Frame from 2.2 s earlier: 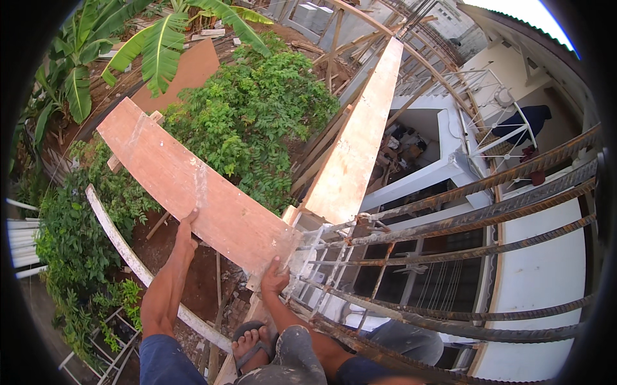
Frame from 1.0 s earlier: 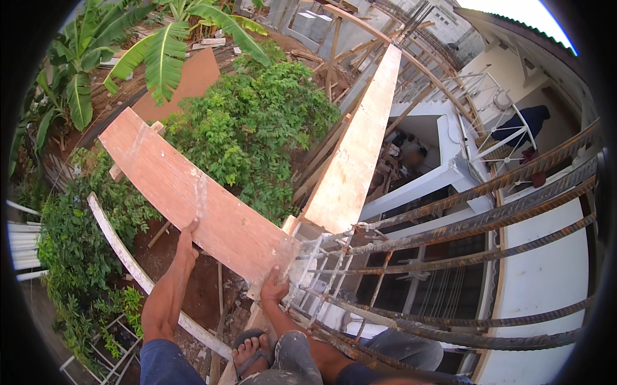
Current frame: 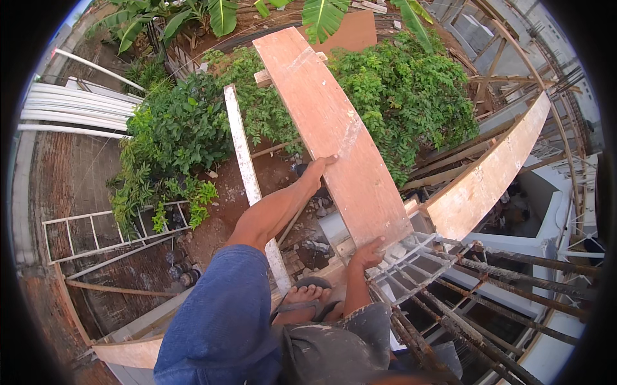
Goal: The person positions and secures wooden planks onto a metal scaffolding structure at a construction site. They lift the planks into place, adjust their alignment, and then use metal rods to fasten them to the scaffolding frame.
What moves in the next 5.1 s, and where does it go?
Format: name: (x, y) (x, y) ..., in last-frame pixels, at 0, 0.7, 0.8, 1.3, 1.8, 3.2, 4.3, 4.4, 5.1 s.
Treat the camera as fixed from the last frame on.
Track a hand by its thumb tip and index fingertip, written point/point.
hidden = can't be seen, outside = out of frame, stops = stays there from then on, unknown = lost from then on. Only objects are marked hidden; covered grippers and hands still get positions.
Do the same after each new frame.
short pinkish plywood plank: (337, 133) (340, 143) (339, 142) (334, 139) (326, 119) (190, 263) (190, 284) (190, 284) (177, 328)
left hand: (336, 157)/(333, 160) (335, 159)/(330, 162) (337, 158)/(334, 160) (336, 159)/(334, 161) (327, 138)/(324, 141) (183, 294)/(203, 287) (253, 235)/(248, 229) (260, 235)/(255, 230) (278, 281)/(267, 283)
right hand: (383, 235)/(378, 245) (389, 236)/(379, 248) (389, 236)/(378, 247) (387, 238)/(377, 248) (386, 224)/(369, 232) (252, 214)/(268, 225) (256, 245)/(260, 245) (258, 249)/(262, 248) (344, 181)/(343, 178)

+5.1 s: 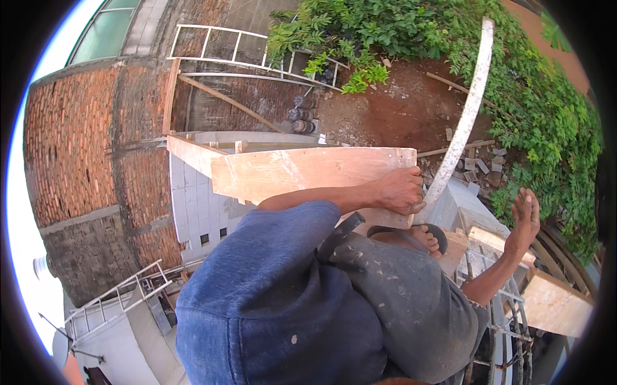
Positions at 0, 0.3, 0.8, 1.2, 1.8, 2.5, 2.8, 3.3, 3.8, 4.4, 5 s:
short pinkish plywood plank: (294, 173) (283, 174) (256, 183) (253, 187) (242, 184) hidden hidden hidden hidden hidden hidden
left hand: (421, 209)/(410, 201) (392, 216)/(383, 208) (316, 222)/(315, 217) (305, 231)/(306, 227) (308, 216)/(310, 213) (321, 183)/(324, 180) (323, 185)/(326, 183) unknown
right hand: (530, 195)/(527, 189) (539, 205)/(535, 201) (534, 205)/(530, 202) (532, 206)/(528, 204) (522, 203)/(517, 201) (512, 195)/(509, 193) (510, 194)/(507, 192) (490, 183)/(489, 182) (464, 221)/(460, 215) (456, 364)/(457, 349) unknown

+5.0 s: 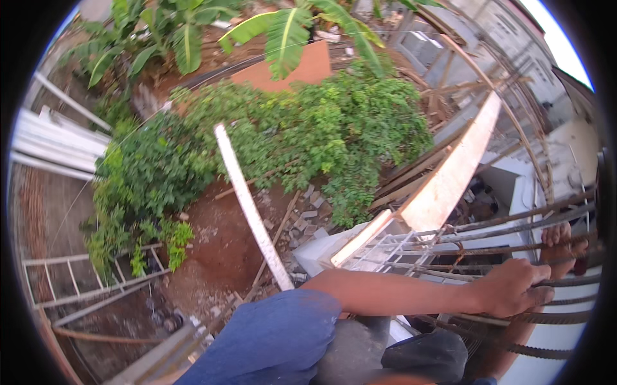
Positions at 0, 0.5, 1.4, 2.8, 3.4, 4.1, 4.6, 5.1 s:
left hand: (547, 292)/(531, 286) (309, 237)/(304, 230) (273, 346)/(273, 333) (329, 272)/(328, 263) (239, 310)/(268, 318) unknown
right hand: (576, 234)/(556, 220) (374, 166)/(360, 187) (373, 157)/(361, 181) (583, 251)/(561, 241) (584, 245)/(571, 246) (554, 250)/(540, 246) (572, 289)/(551, 282) unknown

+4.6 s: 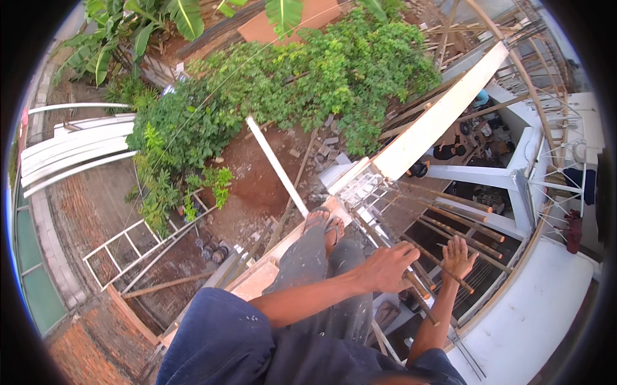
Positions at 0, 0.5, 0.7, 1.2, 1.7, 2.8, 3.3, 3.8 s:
left hand: (406, 280)/(412, 257) (393, 269)/(403, 239) (389, 265)/(401, 237) (389, 261)/(400, 241) (391, 256)/(394, 241) (387, 254)/(392, 244) (387, 252)/(393, 242) (395, 256)/(396, 243)
right hand: (480, 251)/(463, 236) (497, 222)/(486, 211) (484, 209)/(481, 209) (482, 200)/(473, 206) (474, 199)/(466, 206) (470, 194)/(461, 200) (475, 197)/(465, 201) (477, 200)/(468, 204)

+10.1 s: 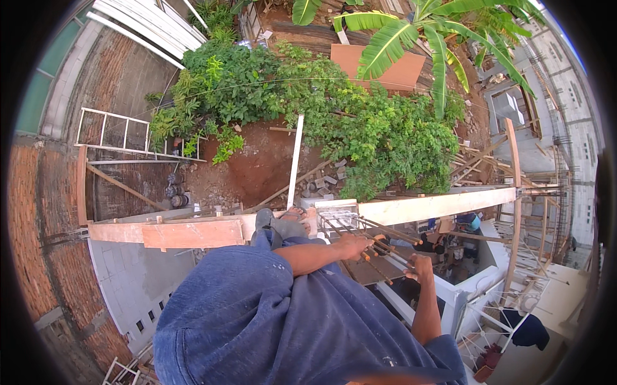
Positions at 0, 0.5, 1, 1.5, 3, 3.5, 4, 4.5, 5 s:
left hand: (356, 257)/(367, 246) (358, 258)/(368, 247) (358, 259)/(367, 249) (358, 260)/(369, 250) (358, 263)/(367, 251) (361, 264)/(370, 251) (370, 264)/(377, 250) (367, 264)/(375, 250) (329, 248)/(336, 228)
right hand: (412, 256)/(409, 258) (413, 257)/(409, 259) (414, 258)/(409, 261) (415, 259)/(410, 262) (414, 260)/(410, 268) (416, 263)/(412, 269) (419, 263)/(417, 270) (418, 262)/(415, 270) (420, 259)/(419, 265)

